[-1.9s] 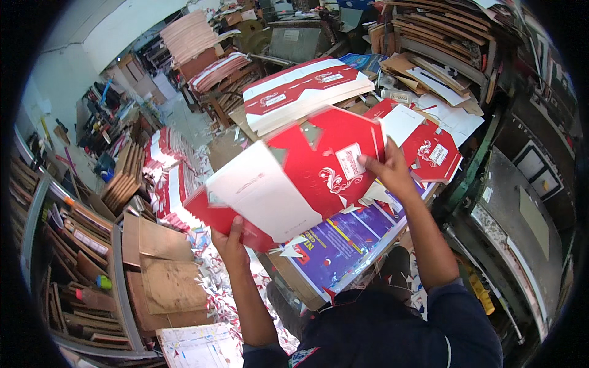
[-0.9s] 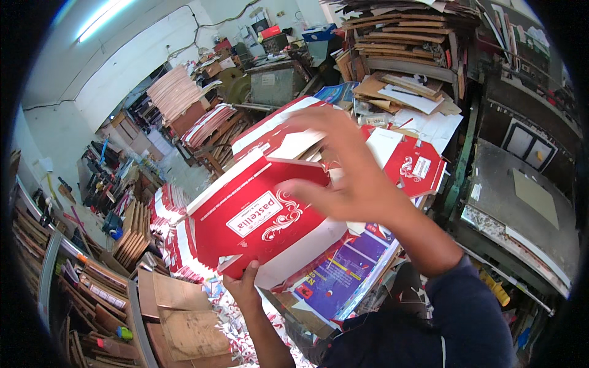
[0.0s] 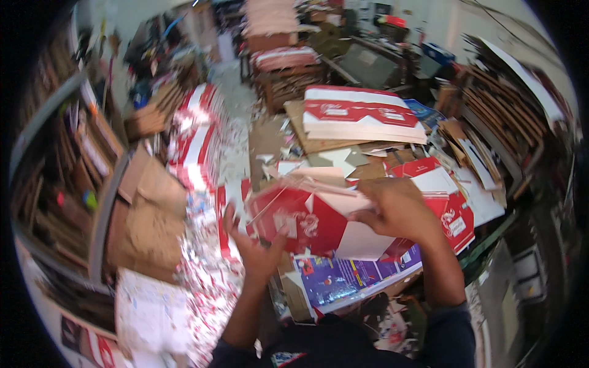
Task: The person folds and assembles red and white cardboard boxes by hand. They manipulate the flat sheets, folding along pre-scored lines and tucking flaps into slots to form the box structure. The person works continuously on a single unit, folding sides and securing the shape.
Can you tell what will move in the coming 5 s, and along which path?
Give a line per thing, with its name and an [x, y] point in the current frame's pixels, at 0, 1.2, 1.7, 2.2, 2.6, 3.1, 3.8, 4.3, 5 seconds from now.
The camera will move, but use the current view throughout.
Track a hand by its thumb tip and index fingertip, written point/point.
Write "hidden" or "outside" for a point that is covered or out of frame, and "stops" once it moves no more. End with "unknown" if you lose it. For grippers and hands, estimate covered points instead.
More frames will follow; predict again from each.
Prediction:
stack of red and white box blanks: [339, 224] [335, 222] [331, 225] [336, 221] [337, 222] [372, 203] [325, 228] [349, 237] [354, 236]
large bunch of cardboard offcuts: hidden hidden hidden hidden hidden hidden [308, 188] [302, 184] [317, 180]
left hand: [286, 228]/[238, 203] [311, 202]/[301, 184] [312, 198]/[295, 186] [312, 203]/[294, 188] [324, 207]/[293, 193] [322, 206]/[292, 192] [309, 203]/[293, 190] [300, 213]/[287, 204] [307, 208]/[288, 195]
right hand: [359, 217]/[367, 194] [354, 216]/[367, 196] [329, 205]/[337, 191] [350, 201]/[353, 185] [354, 208]/[356, 196] [210, 164]/[215, 156] [331, 215]/[341, 202] [309, 197]/[325, 201] [326, 202]/[333, 195]

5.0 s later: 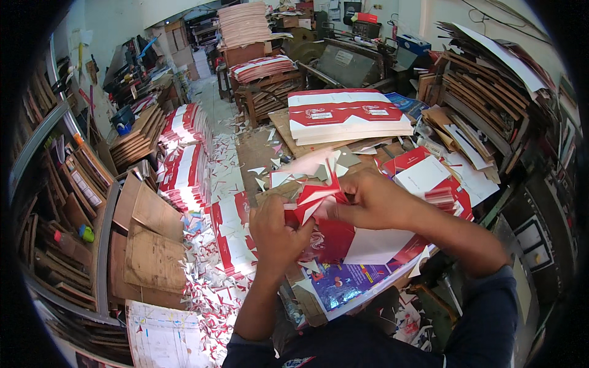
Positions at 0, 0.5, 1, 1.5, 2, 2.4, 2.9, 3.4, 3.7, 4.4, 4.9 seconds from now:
stack of red and white box blanks: [359, 237] [364, 239] [361, 213] [372, 224] [373, 199] [378, 239] [359, 235] [365, 232] [354, 241] [370, 229] [360, 221]
large bunch of cardboard offcuts: [315, 189] [344, 163] [165, 143] [462, 96] [219, 139] hidden hidden hidden hidden hidden hidden
small red and white cardboard offcuts: hidden hidden hidden hidden hidden [298, 213] [439, 68] [530, 128] [370, 119] hidden hidden
left hand: [307, 217]/[287, 207] [299, 219]/[284, 210] [296, 209]/[279, 201] [304, 209]/[291, 202] [299, 207]/[288, 196] [306, 214]/[295, 201] [306, 206]/[290, 196] [298, 209]/[285, 201] [291, 200]/[276, 195] [300, 209]/[284, 198] [294, 226]/[281, 202]
right hand: [327, 209]/[332, 200] [353, 149]/[343, 147] [221, 213]/[208, 192] [495, 90]/[486, 83] [243, 204]/[225, 186] [324, 204]/[337, 194] [456, 99]/[442, 104] [535, 145]/[527, 143] [408, 213]/[391, 183] [431, 198]/[432, 184] [418, 206]/[434, 187]

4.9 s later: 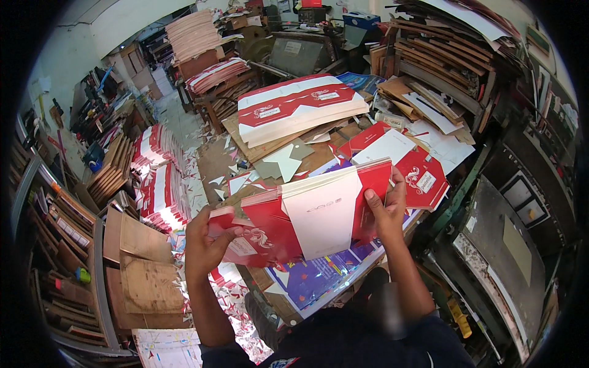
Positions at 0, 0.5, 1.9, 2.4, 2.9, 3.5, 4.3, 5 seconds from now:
stack of red and white box blanks: [304, 219] [303, 214] [340, 207] [320, 207] [307, 213] [300, 217] stops
left hand: [240, 234]/[224, 213] [236, 228]/[212, 203] [321, 208]/[294, 189] [326, 199]/[299, 184] [334, 199]/[309, 180] [332, 183]/[319, 186] [333, 170]/[316, 175] [276, 127]/[279, 145]
right hand: [369, 191]/[387, 166] [354, 204]/[356, 182] [399, 154]/[385, 163] [233, 311]/[201, 253] [365, 193]/[377, 154] [358, 197]/[360, 182] [357, 196]/[361, 176] [355, 194]/[358, 176]

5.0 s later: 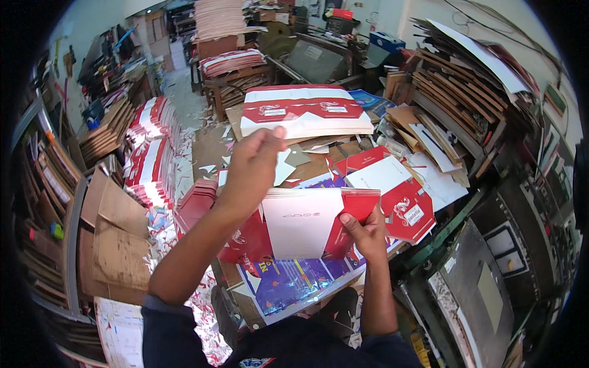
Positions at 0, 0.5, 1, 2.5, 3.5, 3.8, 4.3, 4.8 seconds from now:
stack of red and white box blanks: [283, 224] [278, 223] [274, 220] [277, 265] [279, 259] [277, 260] [276, 261] [274, 264]
small red cardboard scraps: hidden hidden hidden hidden hidden hidden [251, 223] [313, 194]
left hand: [282, 131]/[280, 149] [122, 187]/[110, 180] [259, 207]/[253, 178] [256, 243]/[248, 224] [244, 237]/[252, 211] [242, 241]/[249, 216] [242, 243]/[244, 220] [244, 242]/[246, 214]
right hand: [343, 214]/[350, 197] [346, 217]/[353, 200] [350, 210]/[359, 195] [257, 237]/[249, 240] [277, 276]/[265, 210] [275, 233]/[267, 232] [259, 231]/[252, 235] [322, 185]/[311, 190]

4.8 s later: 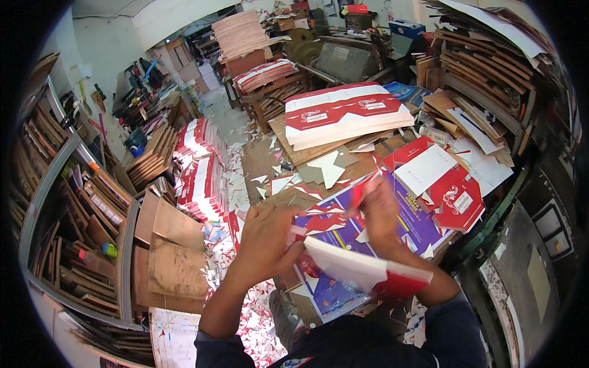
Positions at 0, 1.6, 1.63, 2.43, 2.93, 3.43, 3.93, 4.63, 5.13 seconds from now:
stack of red and white box blanks: [329, 261] [320, 219] [319, 220] [309, 227] [311, 232] [311, 233] [313, 232] [320, 234] [318, 238]
left hand: [301, 243]/[301, 217] [368, 223]/[354, 183] [370, 219]/[354, 184] [377, 208]/[361, 200] [380, 236]/[367, 219] [378, 250]/[367, 231] [380, 248]/[367, 228] [385, 246]/[386, 213] [387, 271]/[392, 261]
right hand: [370, 182]/[361, 188] [386, 211]/[383, 194] [387, 211]/[384, 195] [394, 200]/[397, 193] [400, 219]/[399, 218] [397, 232]/[402, 235] [390, 217]/[390, 222] [385, 209]/[380, 216] [395, 181]/[393, 186]

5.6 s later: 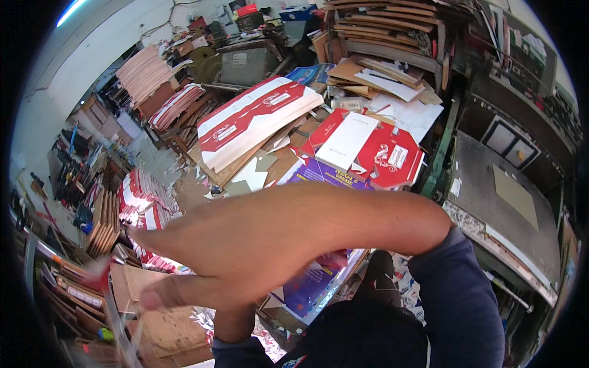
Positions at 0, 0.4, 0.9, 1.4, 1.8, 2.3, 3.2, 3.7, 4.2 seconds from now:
thin cardboard trim strips: hidden hidden hidden hidden [325, 191] [326, 187] [332, 208] [335, 209] [370, 247]
left hand: [326, 245]/[321, 223] [323, 217]/[307, 199] [315, 211]/[298, 202] [315, 214]/[304, 209] [305, 212]/[307, 200] [309, 202]/[307, 183] [316, 193]/[308, 183] [320, 200]/[311, 189] [298, 178]/[289, 171]
right hand: [174, 292]/[174, 244] [342, 207]/[330, 178] [321, 183]/[316, 187] [314, 193]/[313, 186] [329, 190]/[342, 175] [320, 189]/[326, 202] [342, 207]/[335, 210] [354, 187]/[337, 198] [370, 241]/[359, 232]

